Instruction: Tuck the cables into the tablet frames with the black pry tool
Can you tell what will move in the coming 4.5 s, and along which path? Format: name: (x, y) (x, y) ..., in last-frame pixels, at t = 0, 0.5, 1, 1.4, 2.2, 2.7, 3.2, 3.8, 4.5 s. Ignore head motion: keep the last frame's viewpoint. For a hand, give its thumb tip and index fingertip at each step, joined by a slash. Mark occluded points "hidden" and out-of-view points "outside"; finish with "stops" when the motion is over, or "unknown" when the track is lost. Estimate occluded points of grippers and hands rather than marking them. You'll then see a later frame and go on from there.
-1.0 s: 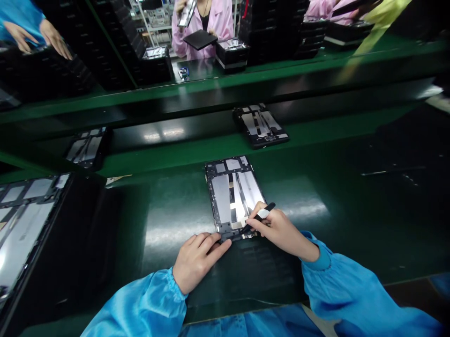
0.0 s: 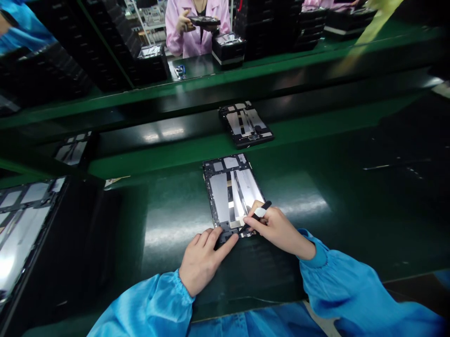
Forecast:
black tweezers with white band (pry tool): (257, 214) (243, 198) (269, 146) (262, 148) (257, 229) (241, 226) (238, 229) (268, 229) (265, 230)
open tablet frame with cables: (233, 195) (203, 200) (153, 123) (66, 150) stops
open tablet frame with cables: (245, 123) (245, 123) (245, 123) (235, 131) (239, 202) (235, 195) (235, 195) (226, 192) (227, 192)
left hand: (219, 245)/(234, 235) (221, 238)/(222, 223) (181, 156)/(184, 141) (207, 158)/(207, 148) (222, 233)/(223, 231) (225, 236)/(226, 234) (215, 242)/(224, 232) stops
right hand: (243, 217)/(249, 225) (235, 194)/(230, 198) (263, 145)/(265, 132) (253, 149)/(258, 136) (246, 229)/(235, 218) (236, 229)/(223, 221) (236, 230)/(223, 222) (249, 226)/(237, 219) (252, 228)/(248, 230)

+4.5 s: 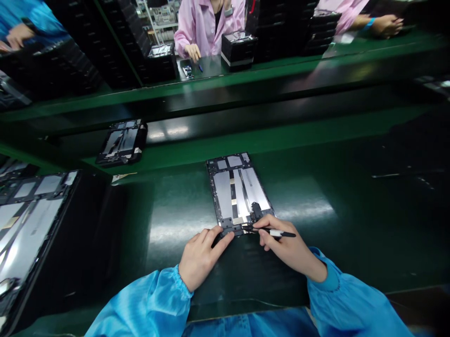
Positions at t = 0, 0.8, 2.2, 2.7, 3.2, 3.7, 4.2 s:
black tweezers with white band (pry tool): (271, 232) (267, 241) (240, 205) (239, 206) (239, 206) (258, 207) (260, 211)
left hand: (219, 244)/(231, 233) (220, 258)/(232, 248) (221, 246)/(227, 240) (221, 246)/(227, 239) (221, 246)/(227, 239) (218, 246)/(230, 235) (219, 243)/(231, 235)
right hand: (258, 230)/(254, 232) (250, 242)/(246, 241) (226, 215)/(234, 217) (225, 216)/(233, 216) (225, 216)/(233, 217) (243, 211)/(247, 216) (247, 214)/(251, 221)

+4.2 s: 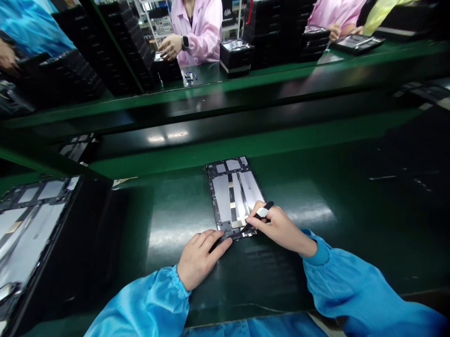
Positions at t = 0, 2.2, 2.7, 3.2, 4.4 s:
black tweezers with white band (pry tool): (259, 214) hidden hidden hidden (249, 221)
open tablet frame with cables: (234, 197) (204, 140) stops
open tablet frame with cables: (25, 238) (1, 263) outside hidden (235, 204)
left hand: (219, 247)/(230, 239) outside outside unknown

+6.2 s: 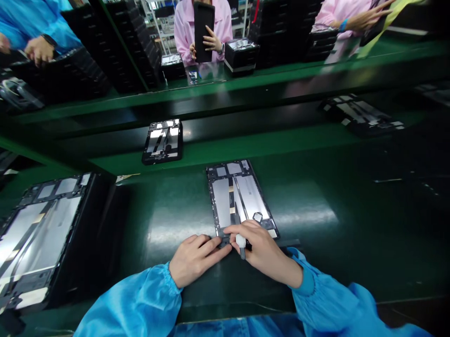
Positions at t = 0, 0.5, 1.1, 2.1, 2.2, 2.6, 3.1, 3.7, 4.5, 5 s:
black tweezers with white band (pry tool): (240, 240) (265, 244) (261, 248) (262, 253) (274, 244) (274, 236) (268, 240) (265, 237) (237, 205) (238, 207)
open tablet frame with cables: (240, 200) (237, 199) (236, 199) (237, 201) (237, 201) (237, 201) (237, 201) (237, 201) (231, 194) (230, 192)
left hand: (215, 250)/(230, 245) (219, 252)/(230, 243) (218, 252)/(230, 243) (221, 263)/(232, 253) (229, 271)/(240, 261) (237, 279)/(245, 268) (242, 278)/(249, 266) (242, 277)/(249, 266) (217, 243)/(221, 237) (216, 242)/(221, 237)
right hand: (235, 238)/(223, 234) (252, 242)/(240, 237) (247, 244)/(243, 246) (247, 251)/(243, 249) (250, 244)/(250, 242) (257, 237)/(253, 240) (253, 241)/(256, 244) (250, 243)/(255, 248) (222, 214)/(230, 216) (223, 214)/(229, 216)

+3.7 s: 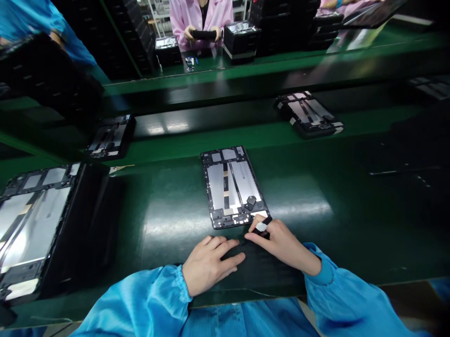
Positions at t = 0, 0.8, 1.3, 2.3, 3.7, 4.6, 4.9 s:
black tweezers with white band (pry tool): (260, 227) (233, 196) (234, 198) (255, 201) (253, 202) (279, 141) (273, 138)
open tablet frame with cables: (233, 186) (226, 184) (224, 181) (225, 182) (228, 180) (163, 111) (150, 118)
open tablet frame with cables: (308, 112) (308, 112) (308, 112) (308, 112) (308, 112) (308, 112) (251, 109)
left hand: (237, 266)/(244, 255) (213, 234)/(217, 228) (212, 233)/(217, 228) (206, 233)/(221, 226) (218, 233)/(229, 221) (193, 147)/(198, 135) (219, 145)/(221, 134)
right hand: (245, 233)/(250, 238) (218, 205)/(226, 207) (220, 206)/(226, 208) (240, 204)/(244, 210) (239, 204)/(243, 211) (274, 138)/(275, 130) (265, 134)/(267, 128)

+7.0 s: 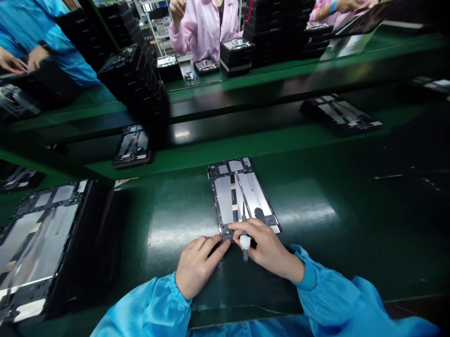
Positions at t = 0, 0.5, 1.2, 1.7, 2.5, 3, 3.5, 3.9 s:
black tweezers with white band (pry tool): (245, 239) (245, 238) (266, 245) (276, 243) (273, 243) (269, 245) (248, 211) (244, 212)
left hand: (218, 250)/(228, 240) (218, 250)/(230, 240) (220, 248)/(232, 239) (219, 249)/(231, 241) (237, 276)/(249, 270) (238, 277)/(252, 273) (222, 252)/(229, 245) (222, 250)/(228, 244)
right hand: (244, 239)/(227, 229) (243, 236)/(227, 226) (250, 243)/(240, 236) (259, 239)/(250, 237) (256, 246)/(257, 251) (255, 251)/(259, 256) (233, 219)/(240, 220) (230, 220)/(237, 221)

